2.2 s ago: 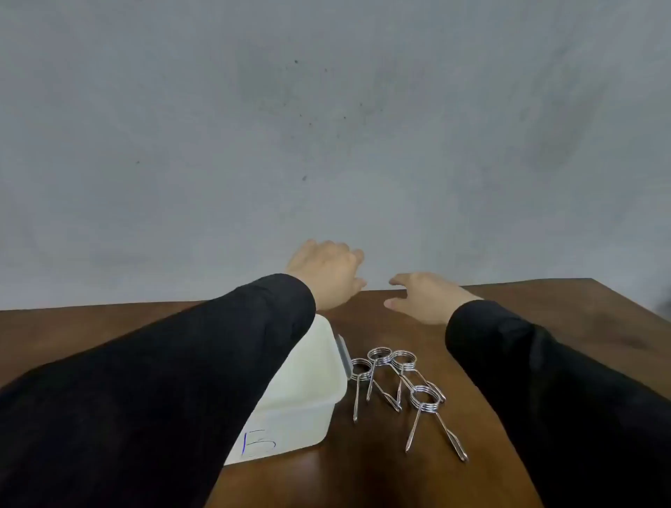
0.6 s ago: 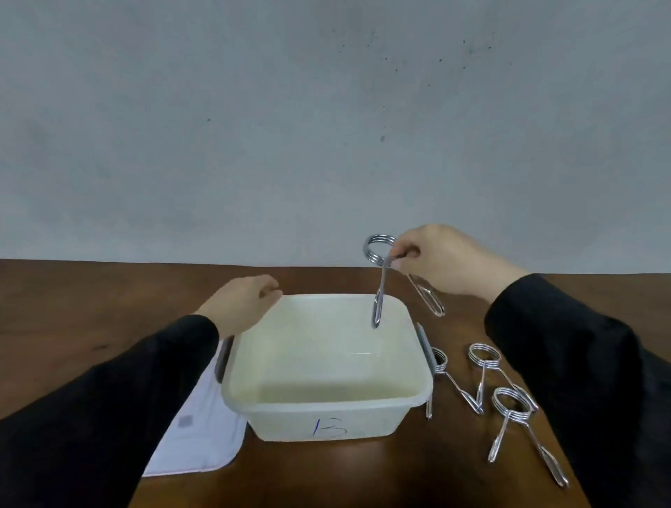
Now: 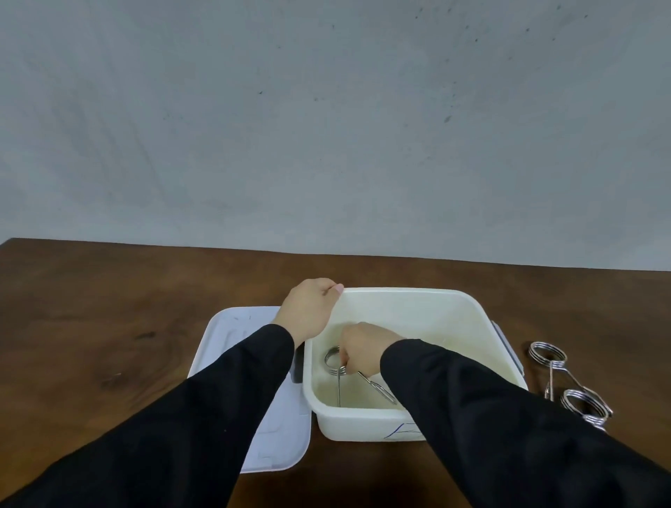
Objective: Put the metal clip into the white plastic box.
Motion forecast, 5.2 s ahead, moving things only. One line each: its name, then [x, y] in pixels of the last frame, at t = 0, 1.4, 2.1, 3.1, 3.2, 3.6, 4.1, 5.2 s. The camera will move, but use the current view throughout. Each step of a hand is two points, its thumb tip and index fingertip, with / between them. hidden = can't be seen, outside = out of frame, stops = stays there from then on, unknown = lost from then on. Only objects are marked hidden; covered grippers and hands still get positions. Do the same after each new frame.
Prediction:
metal spring clip: [555, 368] [539, 363] [389, 317] [338, 369] [338, 369] [343, 365] stops
metal spring clip: [589, 417] [589, 417] [589, 417] [589, 417] [589, 417] [589, 417] [589, 417] [454, 290]
right hand: [352, 366]/[353, 366] [538, 362]/[543, 364] [375, 308]/[384, 314] [335, 358]/[337, 356] [333, 360]/[334, 357] [343, 312]/[361, 330] [542, 361]/[553, 349] [428, 282]/[432, 267]

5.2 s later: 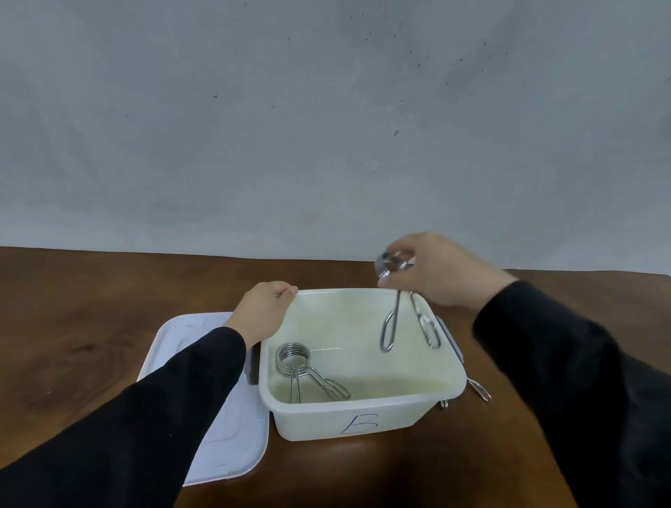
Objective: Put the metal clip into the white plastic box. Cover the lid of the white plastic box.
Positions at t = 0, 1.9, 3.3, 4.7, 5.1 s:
metal spring clip: [402, 287] [375, 369] stops
metal spring clip: [468, 382] [458, 387] [375, 363] [373, 353] [373, 353]
left hand: [292, 285]/[293, 299] [296, 286]/[297, 301] [293, 286]/[294, 307] [231, 370]/[232, 369] [236, 483]/[236, 488]
right hand: [379, 281]/[383, 267] [449, 363]/[450, 364] [368, 348]/[380, 344] [316, 377]/[333, 394] [306, 419]/[323, 421]

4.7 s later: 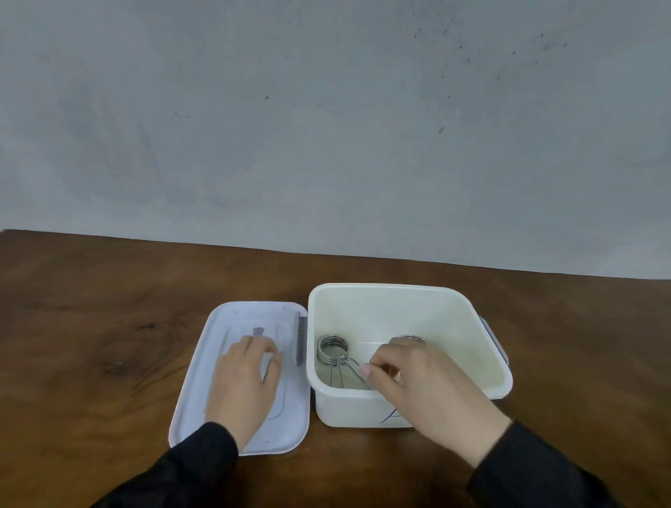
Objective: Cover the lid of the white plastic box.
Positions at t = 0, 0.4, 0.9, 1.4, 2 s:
white plastic box lid: [247, 372] [249, 367] [246, 273] [398, 294] [386, 337]
left hand: [278, 353]/[278, 353] [281, 458]/[280, 463] [179, 334]/[190, 329] [345, 260]/[335, 273] [328, 317]/[316, 306]
right hand: [362, 363]/[377, 382] [351, 402]/[366, 407] [383, 350]/[383, 305] [511, 310]/[502, 291] [491, 345]/[492, 359]

